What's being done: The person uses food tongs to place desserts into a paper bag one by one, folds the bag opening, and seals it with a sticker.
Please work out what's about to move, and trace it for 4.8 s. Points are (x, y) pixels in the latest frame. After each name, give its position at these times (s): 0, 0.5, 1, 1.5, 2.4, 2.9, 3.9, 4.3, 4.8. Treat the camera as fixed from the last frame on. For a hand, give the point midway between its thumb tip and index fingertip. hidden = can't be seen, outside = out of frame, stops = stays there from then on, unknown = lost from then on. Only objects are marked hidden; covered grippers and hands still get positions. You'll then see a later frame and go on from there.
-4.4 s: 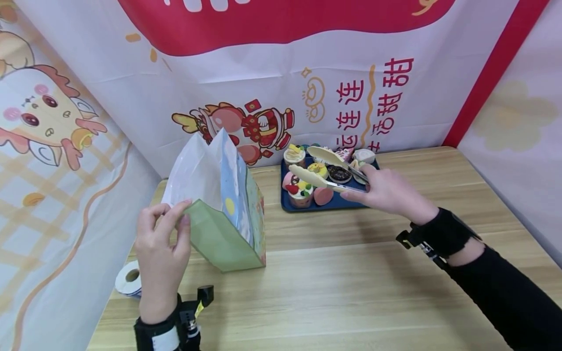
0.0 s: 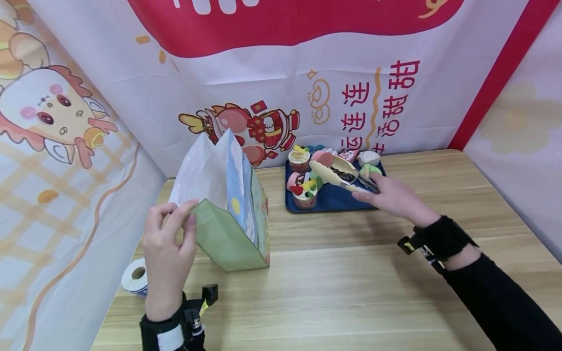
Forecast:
cream-tipped food tongs: (343, 176) (335, 171) (326, 162) (316, 159) (291, 153) (272, 154) (246, 169) (246, 168) (264, 163)
pink macaron: (323, 159) (312, 155) (302, 146) (290, 144) (260, 136) (241, 139) (210, 160) hidden hidden
right hand: (354, 188) (346, 183) (338, 170) (332, 169) (310, 168) (296, 171) (267, 174) (269, 174) (289, 177)

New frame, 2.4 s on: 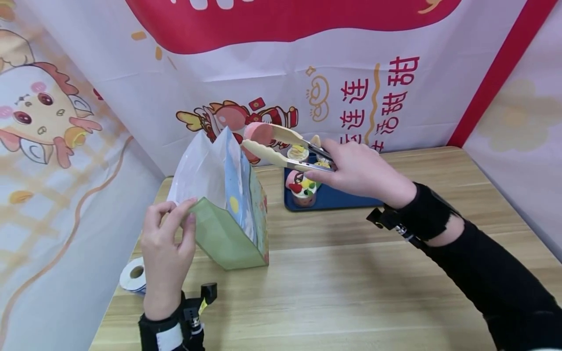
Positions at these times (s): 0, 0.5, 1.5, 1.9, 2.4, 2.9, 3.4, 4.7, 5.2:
cream-tipped food tongs: (289, 151) (270, 152) (244, 167) (244, 166) (262, 161) (285, 159) (301, 169) (325, 194) (325, 199)
pink macaron: (258, 134) (239, 137) (208, 158) hidden hidden hidden hidden hidden hidden
right hand: (308, 166) (294, 169) (265, 172) (267, 172) (287, 175) (308, 174) (319, 182) (340, 203) (341, 209)

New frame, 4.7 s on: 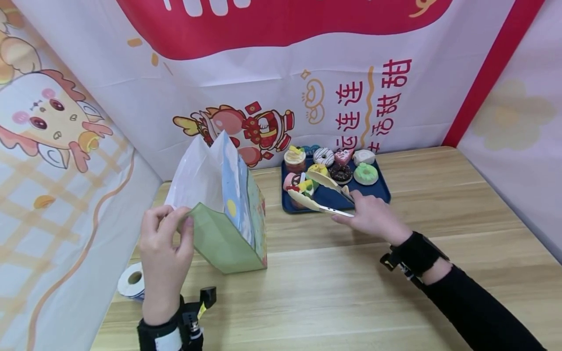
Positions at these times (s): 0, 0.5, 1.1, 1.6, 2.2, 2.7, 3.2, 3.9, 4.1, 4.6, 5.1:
cream-tipped food tongs: (322, 196) (322, 201) (321, 202) (319, 203) (321, 201) (317, 205) (316, 208) (314, 207) (313, 201) (310, 181) (300, 158)
fruit-topped cupcake: (300, 193) (300, 193) (300, 193) (294, 193) (290, 191) (285, 197) (284, 197) (281, 194) (277, 188) (262, 169) (245, 144)
right hand: (338, 204) (339, 210) (335, 214) (333, 219) (335, 218) (332, 221) (328, 222) (326, 222) (326, 216) (325, 192) (319, 170)

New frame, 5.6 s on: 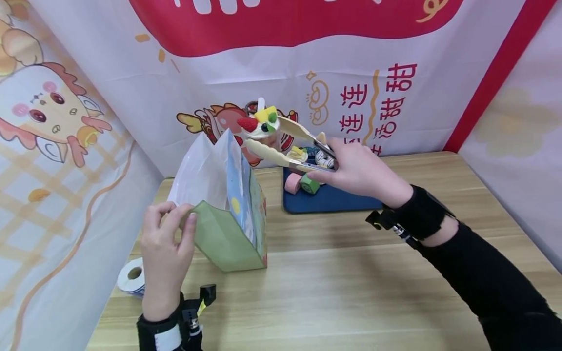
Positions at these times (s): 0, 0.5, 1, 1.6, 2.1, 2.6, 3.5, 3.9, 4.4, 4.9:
cream-tipped food tongs: (291, 149) (268, 143) (245, 157) (242, 165) (249, 162) (250, 157) (309, 158) (321, 176) (327, 187) (328, 190)
fruit-topped cupcake: (262, 127) (233, 123) (203, 135) (203, 146) (212, 145) hidden hidden hidden hidden hidden
right hand: (311, 162) (293, 163) (271, 171) (266, 175) (273, 175) (275, 171) (329, 168) (337, 188) (340, 196) (340, 200)

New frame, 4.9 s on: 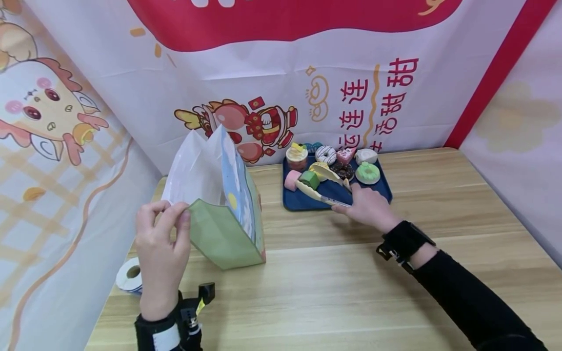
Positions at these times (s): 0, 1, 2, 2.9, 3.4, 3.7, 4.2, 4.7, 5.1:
cream-tipped food tongs: (327, 186) (329, 192) (327, 177) (305, 151) (295, 141) (285, 138) (267, 141) (250, 152) (244, 161)
green cake roll: (309, 179) (310, 180) (306, 162) (279, 135) (265, 123) (254, 119) (232, 121) (212, 135) (204, 145)
right hand: (338, 196) (340, 200) (338, 186) (319, 164) (309, 157) (303, 158) (288, 159) (273, 170) (266, 175)

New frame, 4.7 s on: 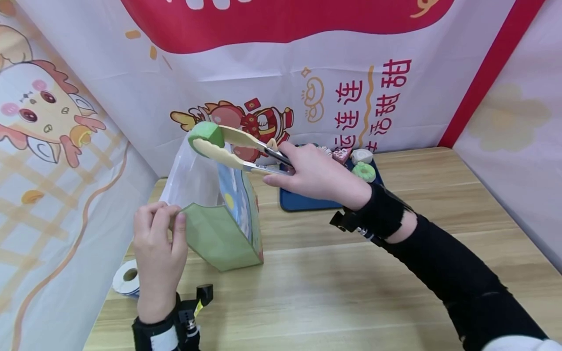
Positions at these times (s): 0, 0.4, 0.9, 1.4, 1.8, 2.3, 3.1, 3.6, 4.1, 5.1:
cream-tipped food tongs: (244, 153) (239, 162) (243, 161) (270, 151) (285, 159) (292, 170) (300, 183) (302, 185) stops
green cake roll: (206, 137) (198, 146) hidden hidden hidden hidden hidden hidden hidden hidden
right hand: (267, 171) (260, 175) (264, 175) (288, 171) (298, 174) (304, 182) (310, 190) (313, 193) stops

